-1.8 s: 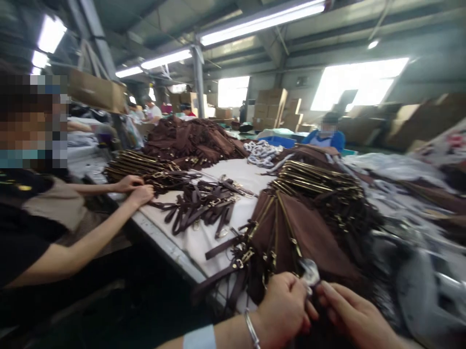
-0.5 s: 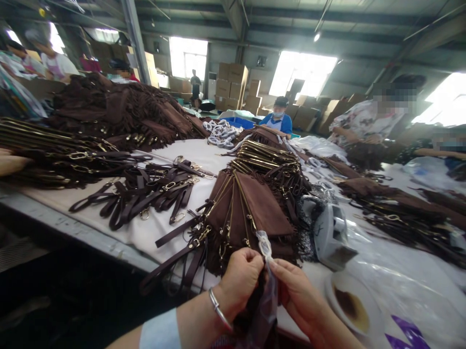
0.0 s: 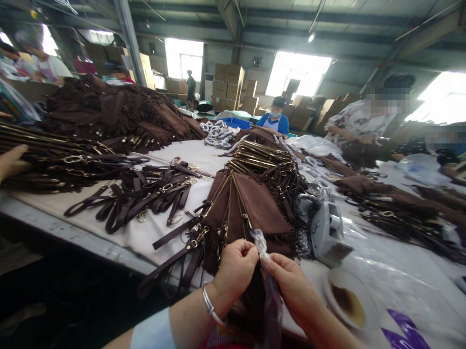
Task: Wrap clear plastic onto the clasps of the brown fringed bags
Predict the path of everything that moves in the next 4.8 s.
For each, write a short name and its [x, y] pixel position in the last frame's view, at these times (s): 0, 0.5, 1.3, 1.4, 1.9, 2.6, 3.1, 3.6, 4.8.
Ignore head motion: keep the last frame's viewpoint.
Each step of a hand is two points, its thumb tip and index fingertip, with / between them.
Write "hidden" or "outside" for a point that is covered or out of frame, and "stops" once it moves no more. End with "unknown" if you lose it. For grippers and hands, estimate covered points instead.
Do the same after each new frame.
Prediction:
brown fringed bag: [261, 204] [262, 206] [265, 206] [265, 206] [263, 202] [233, 178] [227, 201] [237, 204] [244, 201]
left hand: [260, 251]/[258, 258] [266, 256]/[259, 262] [259, 248]/[265, 250] [248, 222]/[250, 220] [263, 212]/[255, 222] [259, 231]/[257, 241] [264, 224]/[267, 232] [269, 225]/[273, 230] [276, 242]/[271, 237]
right hand: [264, 258]/[265, 271] [269, 260]/[264, 268] [269, 261]/[268, 267] [273, 252]/[271, 258] [287, 223]/[285, 236] [236, 196]/[235, 193] [282, 245]/[279, 245] [265, 244]/[266, 259] [399, 279]/[396, 286]

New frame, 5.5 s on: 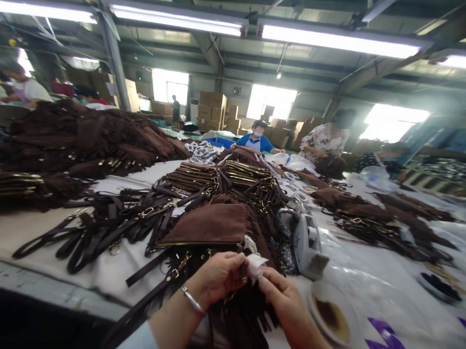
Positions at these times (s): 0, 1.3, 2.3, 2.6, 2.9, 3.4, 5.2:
small clear plastic piece: [256, 265] [254, 297] [238, 270] [237, 269] [237, 269] [232, 257] [232, 260]
left hand: [246, 255]/[246, 262] [250, 262]/[243, 276] [236, 256]/[235, 265] [241, 252]/[239, 267] [243, 253]/[241, 261] [233, 258]/[236, 269] [235, 263]/[232, 276]
right hand: [261, 273]/[255, 278] [249, 286]/[253, 301] [241, 262]/[244, 273] [238, 261]/[240, 271] [253, 259]/[245, 252] [238, 255]/[238, 261] [321, 247]/[322, 249]

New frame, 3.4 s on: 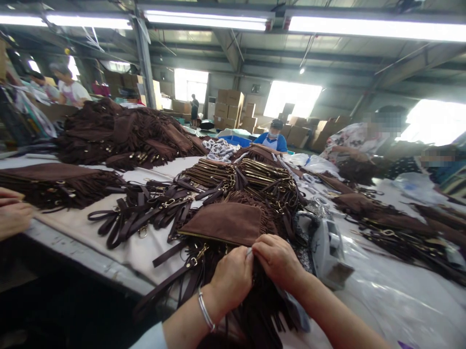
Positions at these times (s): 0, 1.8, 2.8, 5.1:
brown fringed bag: [226, 222] [227, 224] [226, 226] [227, 232]
small clear plastic piece: [250, 252] [249, 255] [247, 261] [250, 274]
left hand: [251, 253]/[254, 264] [252, 259]/[249, 271] [249, 262]/[250, 274] [254, 276]/[255, 295]
right hand: [256, 251]/[255, 257] [345, 255]/[346, 258] [266, 269]/[272, 286] [253, 268]/[249, 272]

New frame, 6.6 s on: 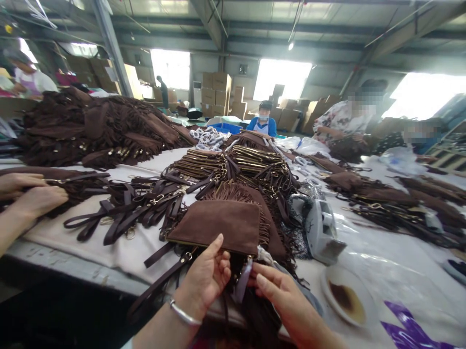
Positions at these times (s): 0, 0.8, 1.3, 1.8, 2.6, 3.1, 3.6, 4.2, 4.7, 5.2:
brown fringed bag: [220, 225] [258, 159] [278, 123] hidden hidden hidden hidden hidden hidden hidden
brown fringed bag: hidden [258, 212] [258, 212] [258, 212] [299, 212] [242, 199] [245, 202] [241, 198] stops

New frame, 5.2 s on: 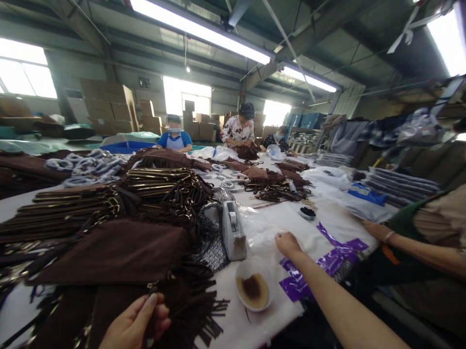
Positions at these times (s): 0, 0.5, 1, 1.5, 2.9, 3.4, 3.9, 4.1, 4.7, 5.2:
brown fringed bag: [120, 253] [122, 258] [121, 262] [125, 262] [126, 258] [118, 257] [121, 258] [127, 259] [120, 262] [124, 261]
small clear plastic piece: hidden [197, 279] [161, 318] [174, 324] [179, 310] [181, 311] [178, 316] [178, 319] [182, 343] outside
small clear plastic piece: hidden hidden hidden hidden [207, 297] [282, 259] hidden hidden hidden hidden
left hand: [166, 299]/[162, 299] [153, 298]/[154, 310] [156, 306]/[162, 310] [165, 307]/[166, 318] [171, 300]/[173, 312] [175, 300]/[177, 303] [174, 300]/[176, 308] [170, 301]/[172, 311] [158, 304]/[161, 314] [161, 299]/[161, 315]
right hand: [274, 234]/[276, 238] [208, 291]/[213, 296] [162, 343]/[176, 346] [177, 307]/[189, 315] [207, 292]/[215, 301] [279, 249]/[280, 252] unknown

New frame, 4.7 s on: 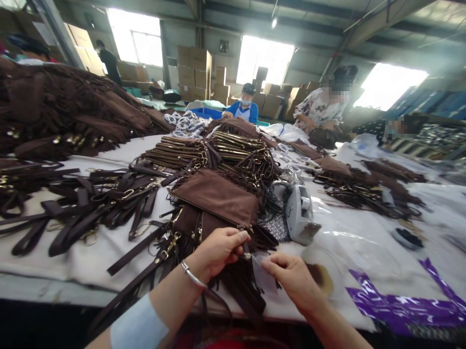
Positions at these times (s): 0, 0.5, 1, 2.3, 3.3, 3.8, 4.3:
small clear plastic piece: [261, 271] [258, 276] [256, 274] [241, 247] [233, 237] [235, 239] [236, 239]
left hand: [252, 237]/[249, 245] [252, 235]/[247, 245] [251, 238]/[248, 249] [246, 232]/[245, 239] [235, 238]/[236, 247] [235, 237]/[235, 247] [241, 240]/[238, 249]
right hand: [263, 261]/[265, 273] [258, 265]/[258, 276] [256, 259]/[254, 271] [253, 236]/[245, 229] [236, 234]/[239, 238] [239, 241]/[236, 244] [324, 211]/[322, 218]

